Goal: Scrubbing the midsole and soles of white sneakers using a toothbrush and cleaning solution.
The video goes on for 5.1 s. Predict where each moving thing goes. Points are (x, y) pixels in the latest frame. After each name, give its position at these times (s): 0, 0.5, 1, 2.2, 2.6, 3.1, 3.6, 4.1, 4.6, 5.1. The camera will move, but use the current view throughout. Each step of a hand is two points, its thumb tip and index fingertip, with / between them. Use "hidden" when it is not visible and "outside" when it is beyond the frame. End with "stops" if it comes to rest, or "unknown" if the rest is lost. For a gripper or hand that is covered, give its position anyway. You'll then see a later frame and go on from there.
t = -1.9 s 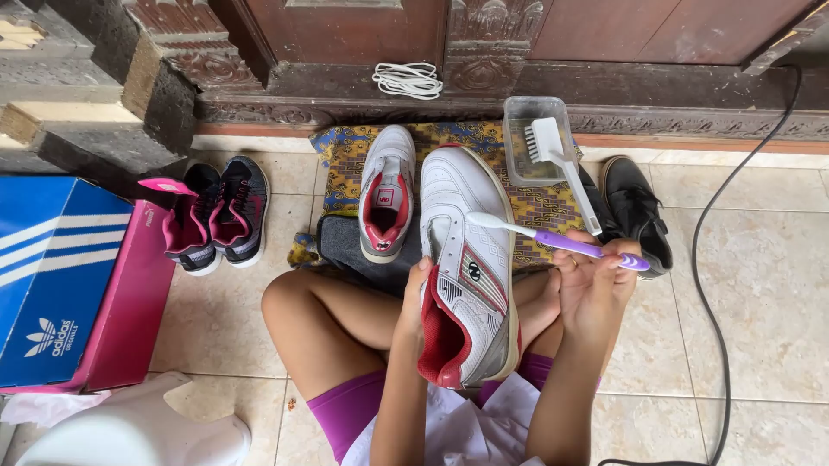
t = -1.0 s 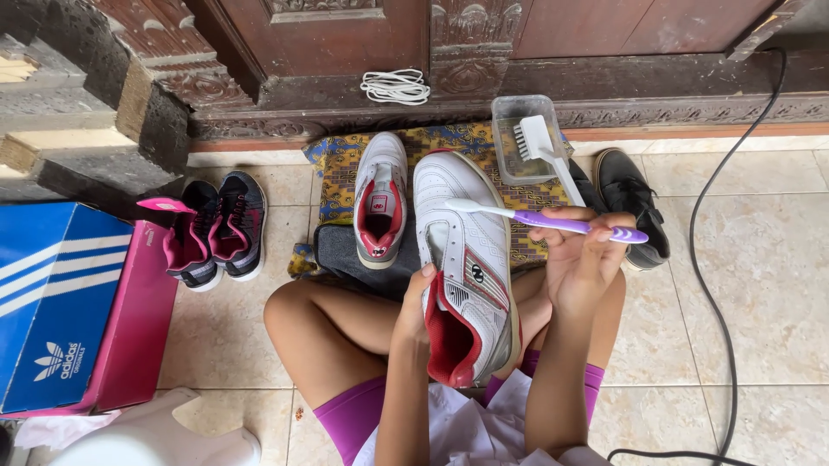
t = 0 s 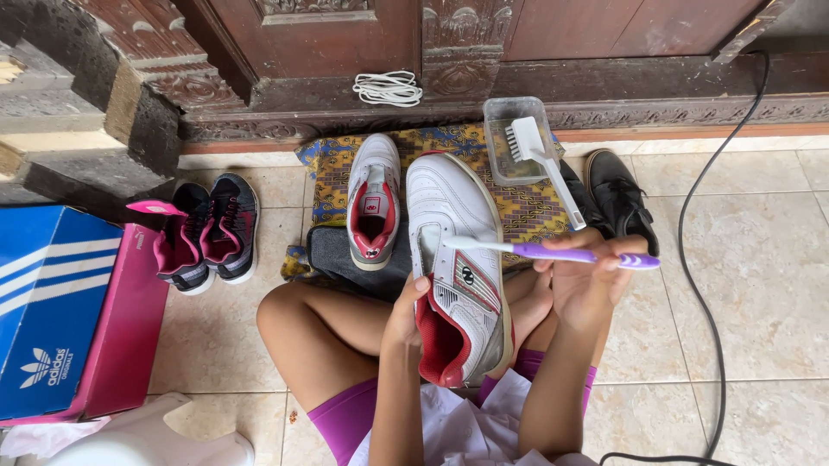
white sneaker with red lining: (457, 267) (460, 268) (451, 268) (447, 263) (447, 257) (452, 239) (452, 191) (447, 199) (444, 199) (447, 193)
purple and white toothbrush: (549, 252) (554, 255) (572, 266) (546, 265) (565, 278) (526, 244) (495, 211) (494, 223) (492, 222) (506, 211)
left hand: (433, 278)/(445, 253) (432, 281)/(449, 259) (414, 279)/(443, 272) (410, 268)/(441, 266) (414, 257)/(446, 258) (432, 235)/(456, 239) (475, 183)/(432, 172) (466, 186)/(426, 187) (463, 194)/(441, 192) (450, 189)/(445, 189)
right hand: (620, 263)/(609, 258) (625, 266)/(615, 263) (648, 265)/(630, 261) (615, 275)/(598, 268) (631, 278)/(617, 274) (577, 255)/(573, 254) (509, 232)/(516, 234) (503, 242)/(499, 231) (501, 234)/(496, 227) (516, 230)/(513, 221)

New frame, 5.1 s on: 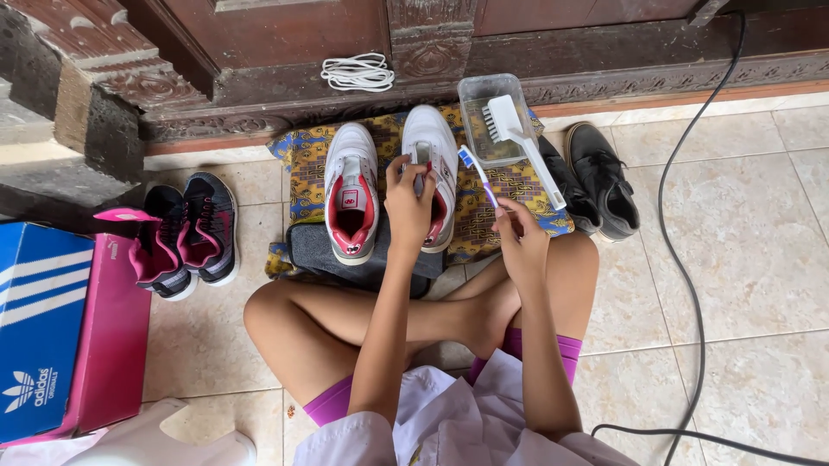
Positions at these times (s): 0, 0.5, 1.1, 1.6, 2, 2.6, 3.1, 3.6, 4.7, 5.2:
white sneaker with red lining: (429, 179) (441, 159) stops
purple and white toothbrush: (490, 193) (474, 206) (476, 169) (478, 216) (481, 177) (481, 222) (480, 171) (478, 221) (469, 239) (462, 208)
left hand: (431, 175)/(426, 174) (436, 180)/(435, 182) (435, 189)/(432, 190) (431, 187)/(429, 188) (434, 190)/(431, 191) (433, 190)/(432, 192) (434, 192)/(431, 195) (431, 191)/(428, 194) stops
right hand: (500, 212)/(497, 202) (483, 222)/(482, 220) (491, 183)/(490, 191) (488, 229)/(491, 233) (494, 193)/(492, 198) (488, 235)/(491, 241) (492, 188)/(490, 192) (486, 238)/(488, 243) (479, 253)/(480, 261) (470, 221)/(471, 229)

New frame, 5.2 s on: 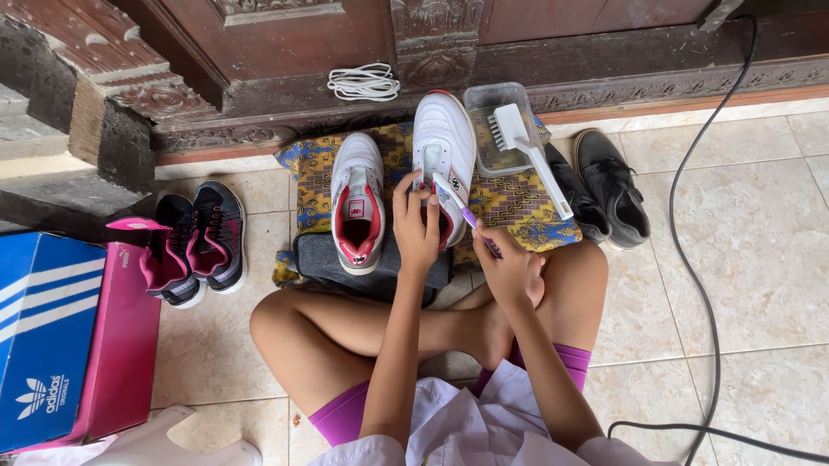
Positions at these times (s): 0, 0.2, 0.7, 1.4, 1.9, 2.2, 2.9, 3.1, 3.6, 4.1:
purple and white toothbrush: (468, 215) (468, 219) (482, 244) (478, 226) (484, 233) (471, 213) (481, 219) (482, 198) (476, 189) (481, 228)
right hand: (475, 228)/(477, 236) (476, 231)/(479, 241) (490, 258)/(491, 264) (483, 238)/(487, 244) (492, 249)/(493, 252) (477, 226)/(479, 232) (493, 229)/(493, 236) (499, 209)/(495, 215) (491, 199)/(489, 205) (495, 240)/(495, 243)

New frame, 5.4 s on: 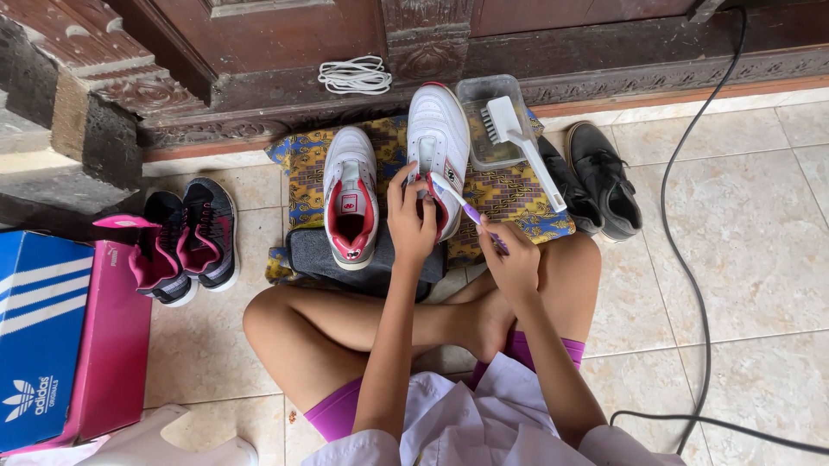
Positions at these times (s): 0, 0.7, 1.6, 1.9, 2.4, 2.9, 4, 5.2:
purple and white toothbrush: (470, 212) (479, 230) (477, 227) (468, 197) (480, 229) (472, 167) (466, 161) (471, 180)
left hand: (423, 197)/(429, 193) (429, 182)/(428, 185) stops
right hand: (481, 225)/(481, 230) (488, 244)/(489, 249) (480, 240)/(483, 242) (472, 212)/(475, 213) (486, 246)/(488, 248) (479, 180)/(480, 181) (475, 176)/(473, 178) (474, 195)/(474, 199)

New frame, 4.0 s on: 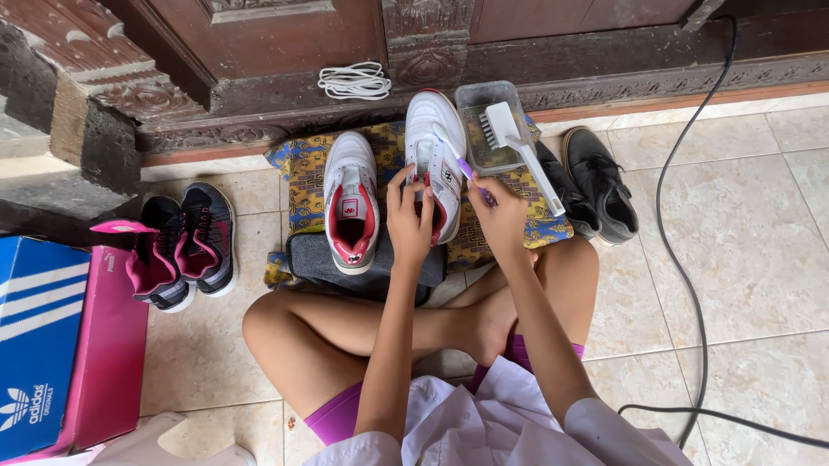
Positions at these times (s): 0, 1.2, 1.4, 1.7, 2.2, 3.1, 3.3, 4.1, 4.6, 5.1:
purple and white toothbrush: (465, 167) (470, 185) (474, 216) (477, 244) (464, 202) (472, 219) (475, 230) (467, 212) (477, 242) (473, 242)
right hand: (474, 181)/(472, 183) (473, 201)/(473, 205) (474, 232)/(478, 234) (478, 261)/(484, 261) (463, 217)/(468, 215) (471, 235)/(477, 223) (474, 246)/(480, 235) (467, 229)/(469, 212) (479, 257)/(482, 244) (475, 255)/(480, 244)

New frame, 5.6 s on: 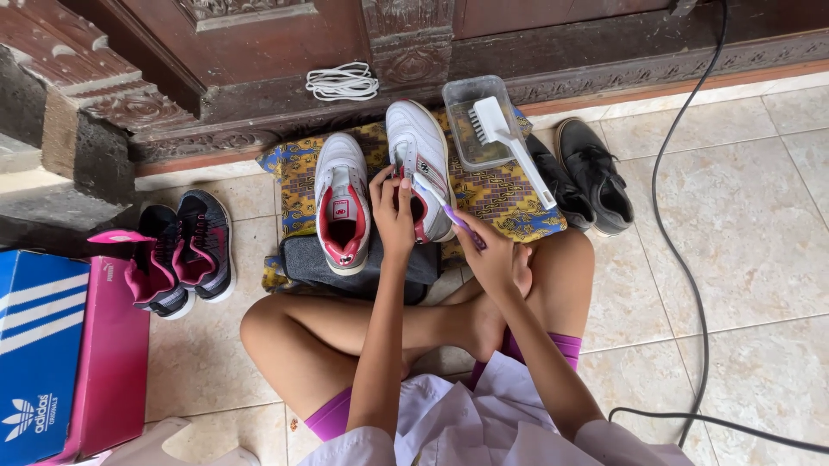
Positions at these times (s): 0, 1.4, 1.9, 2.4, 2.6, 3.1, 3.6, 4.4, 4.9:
purple and white toothbrush: (451, 212) (466, 251) (465, 217) (462, 259) (460, 248) (463, 255) (459, 229) (466, 216) (466, 224)
right hand: (451, 226)/(450, 211) (469, 262)/(471, 247) (467, 233)/(470, 220) (464, 275)/(467, 261) (460, 264)/(464, 248) (465, 268)/(466, 256) (464, 244)/(464, 232) (465, 231)/(466, 224) (469, 242)/(469, 233)

